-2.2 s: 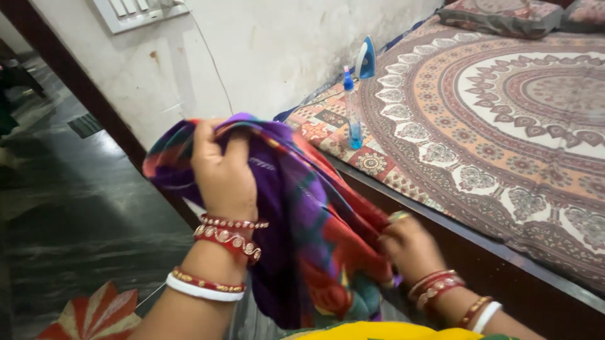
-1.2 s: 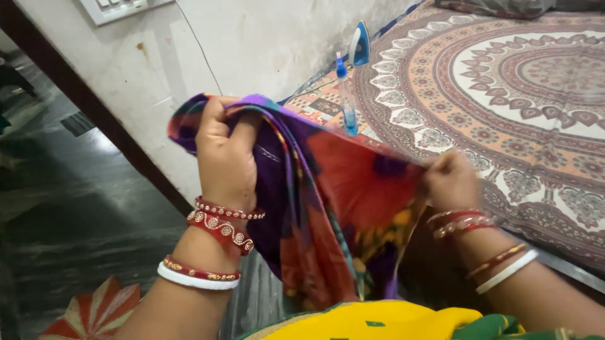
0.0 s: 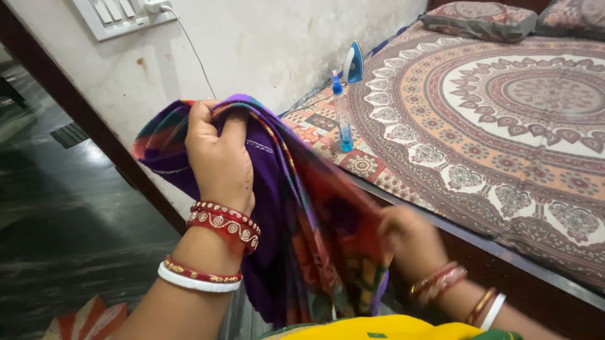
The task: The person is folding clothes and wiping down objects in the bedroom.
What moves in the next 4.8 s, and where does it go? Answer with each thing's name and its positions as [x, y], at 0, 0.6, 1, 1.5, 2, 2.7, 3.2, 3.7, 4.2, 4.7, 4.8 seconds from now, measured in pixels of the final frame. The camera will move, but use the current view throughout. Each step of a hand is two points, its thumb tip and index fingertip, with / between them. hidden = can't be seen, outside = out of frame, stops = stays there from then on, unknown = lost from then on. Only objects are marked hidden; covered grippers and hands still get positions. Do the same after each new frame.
purple floral patterned blanket: [288, 203] [286, 200] [287, 195] [292, 197] [317, 195] [342, 195] [321, 230] [326, 219] [315, 208] [326, 220] [328, 220]
left hand: [241, 106]/[236, 110] [237, 100]/[233, 106] [245, 95]/[241, 101] [261, 97]/[254, 100] [215, 101]/[212, 96] [255, 110]/[250, 105] [272, 170]/[262, 167] [321, 167]/[331, 161] [299, 150]/[319, 150] [313, 159]/[335, 152] [309, 159]/[333, 152]
right hand: [389, 228]/[384, 229] [391, 205]/[391, 205] [396, 220]/[389, 222] [353, 241]/[355, 233] [458, 118]/[465, 125] [471, 125]/[467, 127] [400, 178]/[401, 178] [356, 197]/[361, 176] [410, 193]/[403, 191] [372, 247]/[361, 229] [372, 250]/[356, 244]

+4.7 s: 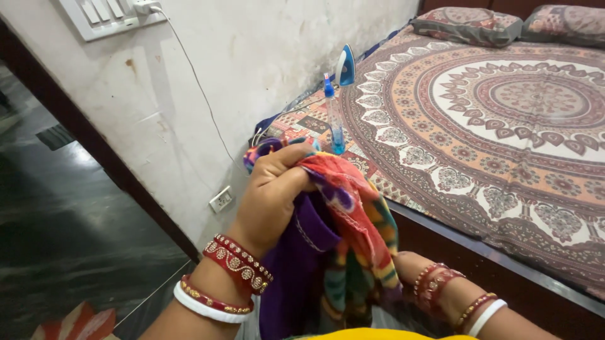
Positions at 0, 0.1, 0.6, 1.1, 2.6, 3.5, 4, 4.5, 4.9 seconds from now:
purple floral patterned blanket: [321, 231] [324, 231] [334, 229] [325, 222] [360, 239] [352, 241] [347, 232] [330, 227] [322, 242]
left hand: [310, 172]/[333, 166] [306, 172]/[330, 165] [295, 170]/[314, 166] [290, 164]/[308, 156] [344, 164]/[362, 167] [304, 170]/[307, 169] [312, 154]/[317, 155] [307, 162]/[315, 168] [297, 168]/[303, 171]
right hand: [366, 256]/[355, 238] [366, 260]/[350, 253] [433, 207]/[421, 204] [413, 242]/[412, 232] [427, 208]/[442, 201] [456, 233]/[441, 236] [500, 240]/[500, 239] [435, 197]/[415, 205] [425, 247]/[420, 239]

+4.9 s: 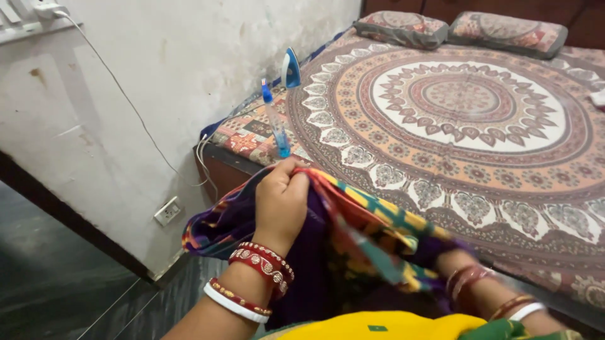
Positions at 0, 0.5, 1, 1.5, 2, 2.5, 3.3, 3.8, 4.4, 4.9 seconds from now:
purple floral patterned blanket: [321, 246] [337, 256] [322, 248] [305, 254] [306, 250] [301, 246] [301, 255] [316, 253] [325, 265] [346, 266]
left hand: [298, 174]/[304, 176] [289, 198]/[293, 201] [320, 177]/[332, 177] [291, 178]/[303, 179] [270, 170]/[279, 171] [267, 167]/[276, 166] [268, 183]/[276, 183] [282, 187]/[288, 189] [268, 186]/[272, 188] [275, 180]/[279, 181]
right hand: [418, 239]/[412, 231] [500, 247]/[513, 252] [398, 290]/[400, 280] [409, 264]/[389, 245] [461, 263]/[449, 238] [471, 275]/[478, 274] [446, 266]/[453, 264] [498, 243]/[505, 237] [523, 305]/[540, 306] [538, 264]/[526, 261]

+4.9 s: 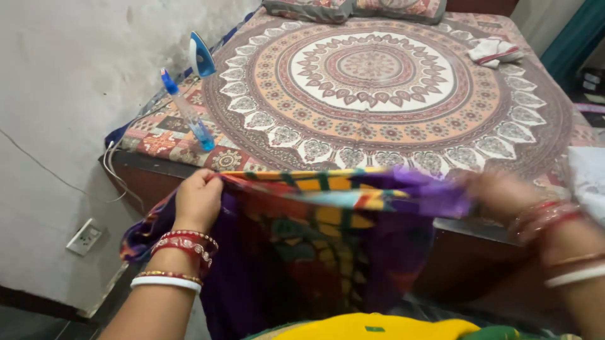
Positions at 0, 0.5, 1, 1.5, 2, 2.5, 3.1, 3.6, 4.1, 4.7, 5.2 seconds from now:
purple floral patterned blanket: [307, 241] [336, 212] [363, 122] [392, 130] [381, 107] [393, 118] [295, 162] [277, 148] [303, 163] [348, 188] [379, 136]
left hand: [217, 177]/[221, 177] [222, 133]/[224, 134] outside [375, 42]/[339, 44] [383, 64]/[375, 56] [398, 75]/[387, 37] [191, 40]/[170, 15] [92, 56]/[84, 43] [135, 73]/[128, 63] [205, 96]/[193, 82] [246, 14]/[235, 5]
right hand: [461, 190]/[453, 190] [515, 139]/[507, 117] [539, 64]/[519, 66] [472, 92]/[475, 88] [407, 74]/[395, 71] [395, 93]/[388, 88] [396, 191]/[393, 182] [434, 89]/[434, 47] [473, 120]/[470, 102] [515, 126]/[523, 111] [521, 96]/outside

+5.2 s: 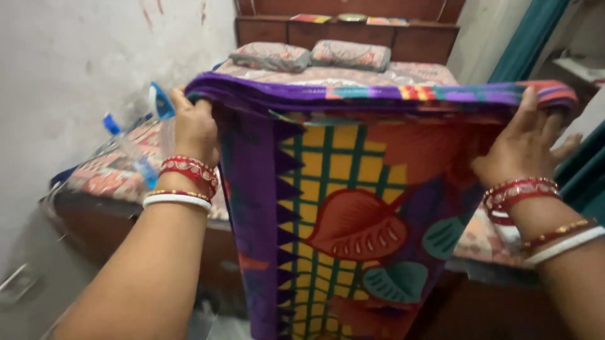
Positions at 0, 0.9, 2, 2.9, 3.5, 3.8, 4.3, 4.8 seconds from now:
purple floral patterned blanket: [345, 208] [367, 123] [356, 202] [368, 218] [364, 223] [364, 223] [355, 217] [363, 219]
left hand: [206, 95]/[195, 87] [284, 39]/[274, 33] [289, 237]/[275, 222] [282, 309]/[280, 302] [366, 338]/outside [330, 277]/[356, 289] [249, 272]/[253, 293] [258, 267]/[252, 265]
right hand: [472, 163]/[533, 88] [456, 100]/[500, 44] [430, 260]/[442, 239] [458, 319]/[456, 327] [443, 320]/[434, 315] [451, 297]/[442, 290] [461, 305]/[449, 293] [469, 305]/[464, 296]

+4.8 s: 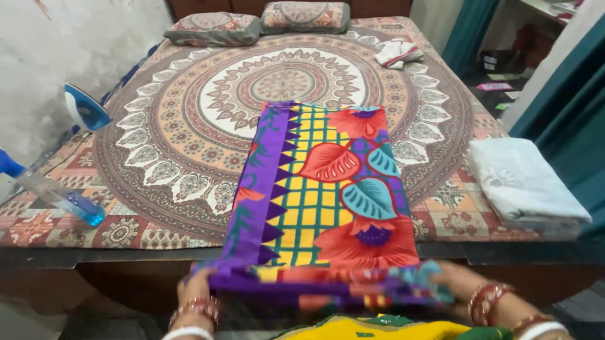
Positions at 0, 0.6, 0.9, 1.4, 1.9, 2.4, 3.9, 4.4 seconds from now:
purple floral patterned blanket: [320, 203] [316, 165] [321, 164] [310, 168] [304, 212] [295, 181] [307, 183] [310, 174]
left hand: [213, 272]/[207, 269] [261, 154]/[240, 155] [263, 198]/[234, 183] [226, 197]/[228, 207] [209, 281]/[208, 290] [196, 141]/[202, 143] [225, 160]/[213, 158] [198, 151]/[199, 155]
right hand: [429, 279]/[425, 269] [393, 172]/[405, 175] [400, 226]/[418, 220] [393, 203]/[397, 205] [415, 254]/[411, 257] [401, 140]/[389, 148] [382, 159]/[388, 161] [374, 128]/[379, 131]

